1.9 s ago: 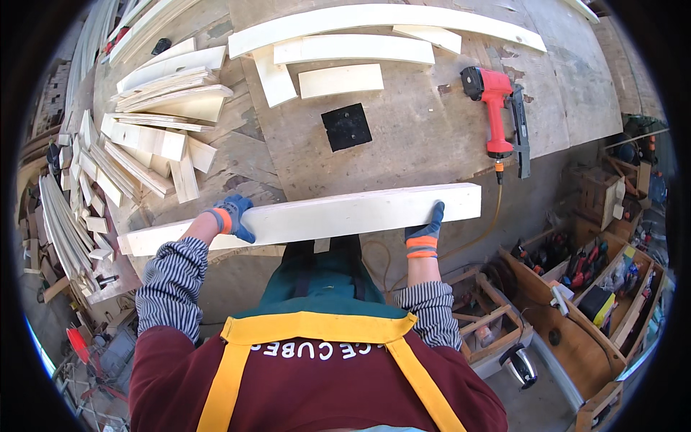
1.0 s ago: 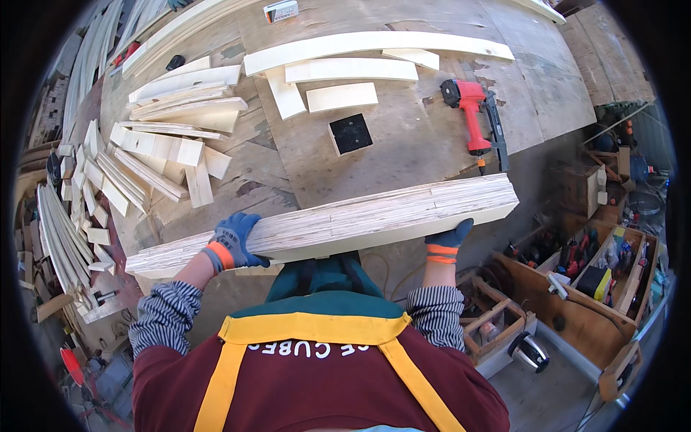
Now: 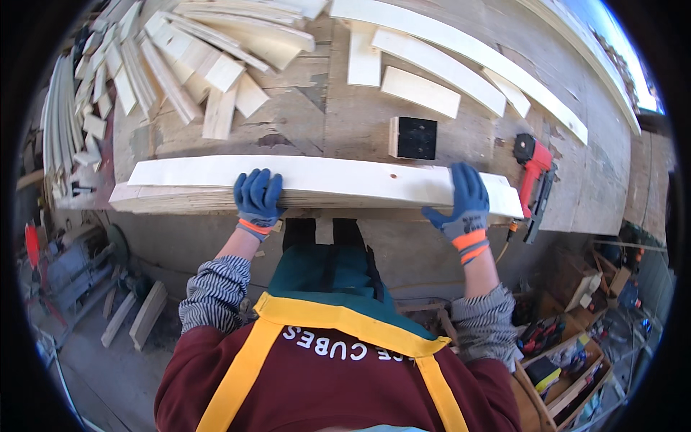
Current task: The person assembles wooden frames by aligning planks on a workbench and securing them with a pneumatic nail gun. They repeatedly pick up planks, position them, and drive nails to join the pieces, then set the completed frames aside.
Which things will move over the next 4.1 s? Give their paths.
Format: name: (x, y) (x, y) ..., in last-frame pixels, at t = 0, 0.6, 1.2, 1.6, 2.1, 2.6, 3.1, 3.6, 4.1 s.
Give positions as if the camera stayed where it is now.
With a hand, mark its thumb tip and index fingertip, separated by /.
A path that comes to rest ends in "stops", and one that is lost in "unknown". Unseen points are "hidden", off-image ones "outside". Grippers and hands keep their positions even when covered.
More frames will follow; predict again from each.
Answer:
long stack of laminated pale wooden planks: (329, 184) (279, 200) (288, 157) (303, 164) (349, 174) (377, 179) (432, 188) stops
left hand: (283, 193)/(276, 177) (227, 212)/(230, 216) (259, 181)/(228, 153) (249, 178)/(253, 136) (248, 181)/(248, 132) (433, 204)/(458, 167) (431, 194)/(458, 158) stops
right hand: (436, 206)/(461, 171) (433, 215)/(432, 178) (438, 202)/(441, 160) (433, 204)/(434, 163) (428, 208)/(442, 163) (479, 219)/(489, 214) (475, 210)/(491, 201) stops

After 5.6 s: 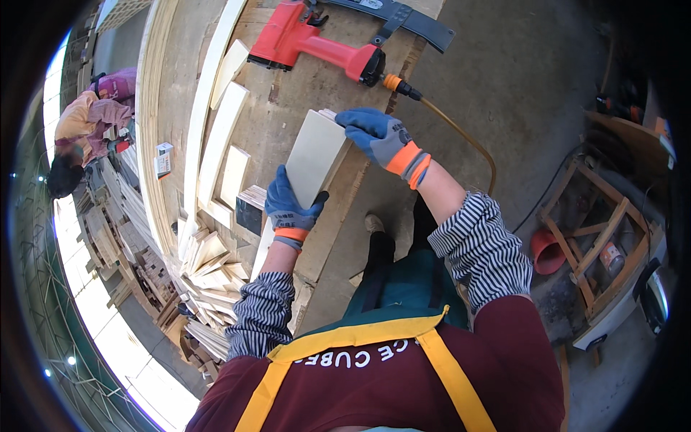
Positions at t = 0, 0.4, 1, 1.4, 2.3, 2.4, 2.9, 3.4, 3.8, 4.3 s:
right hand: (349, 132)/(340, 118) (362, 136)/(352, 120) (341, 141)/(345, 128) (343, 144)/(345, 126) (353, 137)/(349, 122) (369, 125)/(366, 110) (344, 70)/(340, 36) (334, 77)/(331, 56) (349, 139)/(344, 122) (347, 143)/(344, 122)

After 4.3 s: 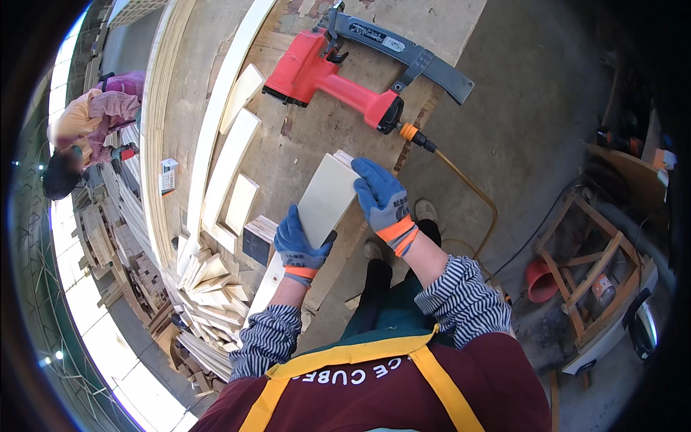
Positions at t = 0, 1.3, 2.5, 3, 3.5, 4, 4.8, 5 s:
long stack of laminated pale wooden planks: (278, 270) (287, 261) (280, 262) (277, 275) (277, 277) (279, 282) stops
red pneumatic nail gun: (344, 78) (344, 78) (344, 78) (344, 78) (351, 64) (438, 191) (418, 239) (429, 232)
left hand: (333, 235)/(292, 204) (326, 227)/(287, 201) (331, 229)/(292, 200) (339, 231)/(297, 201) (345, 229)/(308, 198) (349, 221)/(312, 189) stops
right hand: (359, 185)/(357, 164) (373, 190)/(374, 171) (354, 180)/(359, 168) (397, 150)/(395, 137) (351, 89)/(347, 44) (430, 204)/(424, 201) (409, 251)/(407, 244) (416, 245)/(411, 229)

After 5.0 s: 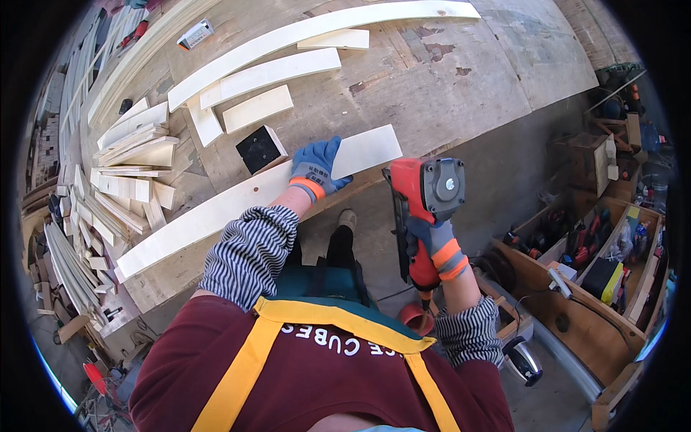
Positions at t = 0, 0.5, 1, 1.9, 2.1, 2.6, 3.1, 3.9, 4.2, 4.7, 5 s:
long stack of laminated pale wooden planks: (238, 202) (237, 204) (238, 204) (237, 203) (234, 205) (224, 210) (221, 213) (215, 218) (200, 225) (192, 231) (190, 232)
red pneumatic nail gun: (421, 213) (424, 196) (427, 198) (409, 203) (412, 200) (329, 244) (294, 233) (260, 261) (240, 269) (199, 270) (194, 267)
left hand: (349, 181)/(333, 139) (349, 181)/(335, 140) (352, 181)/(338, 142) (341, 192)/(326, 149) (255, 227)/(230, 191) (218, 234)/(204, 200) (216, 235)/(203, 203) (223, 234)/(210, 201) (215, 243)/(194, 205) (191, 249)/(179, 220) (189, 248)/(180, 224)
right hand: (407, 217)/(405, 207) (410, 206)/(407, 200) (411, 206)/(408, 208) (400, 217)/(400, 225) (404, 210)/(402, 220) (322, 251)/(324, 259) (289, 240)/(290, 249) (256, 274)/(261, 283) (242, 282)/(243, 293) (201, 283)/(206, 292) (196, 280)/(200, 288)

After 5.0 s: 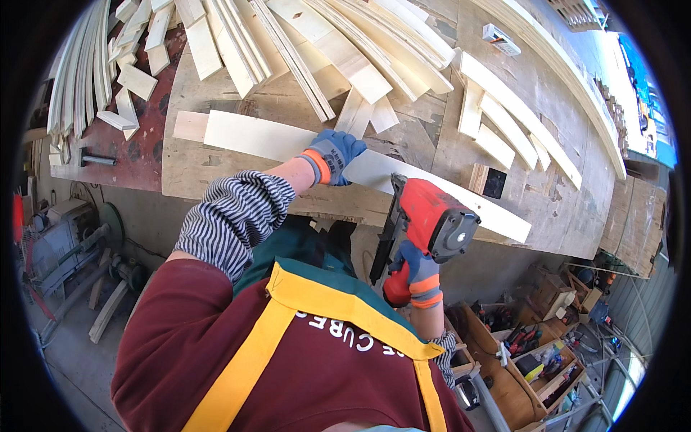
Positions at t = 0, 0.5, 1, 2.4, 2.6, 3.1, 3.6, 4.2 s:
long stack of laminated pale wooden planks: (367, 167) (369, 169) (362, 165) (299, 137) (297, 147) (300, 142) (314, 148) (423, 184)
red pneumatic nail gun: (421, 232) (421, 229) (400, 228) (324, 170) (296, 147) (288, 141) (348, 178) (462, 275)
left hand: (348, 179)/(356, 148) (348, 182)/(357, 149) (349, 191)/(363, 134) (263, 156)/(266, 109) (225, 140)/(211, 121) (228, 136)/(214, 122) (223, 135)/(211, 124) (395, 215)/(409, 178)
right hand: (403, 241)/(401, 251) (403, 239)/(398, 252) (377, 252)/(376, 258) (315, 209)/(322, 221) (289, 181)/(296, 192) (286, 175)/(288, 175) (346, 216)/(340, 206) (452, 287)/(453, 280)

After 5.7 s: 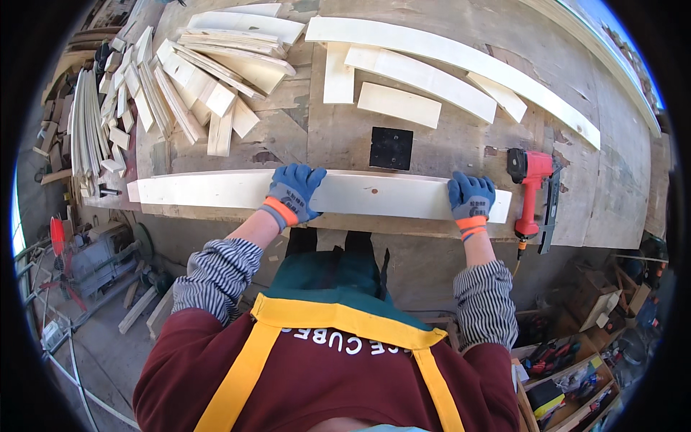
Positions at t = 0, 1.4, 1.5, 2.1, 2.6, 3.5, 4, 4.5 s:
long stack of laminated pale wooden planks: (335, 194) (324, 193) (327, 182) (270, 180) (239, 230) (162, 218) (161, 240) (122, 233)
left hand: (317, 207)/(319, 171) (344, 162)/(338, 164) (357, 152)/(349, 151) (267, 211)/(291, 202) (235, 236)/(238, 219) (149, 236)/(162, 211) (161, 249)/(162, 225) (117, 249)/(118, 232)
right hand: (452, 180)/(457, 178) (424, 158)/(428, 150) (426, 155)/(429, 153) (442, 228)/(434, 176) (403, 286)/(390, 240) (341, 286)/(312, 244) (251, 271)/(234, 235) (186, 237)/(175, 211)

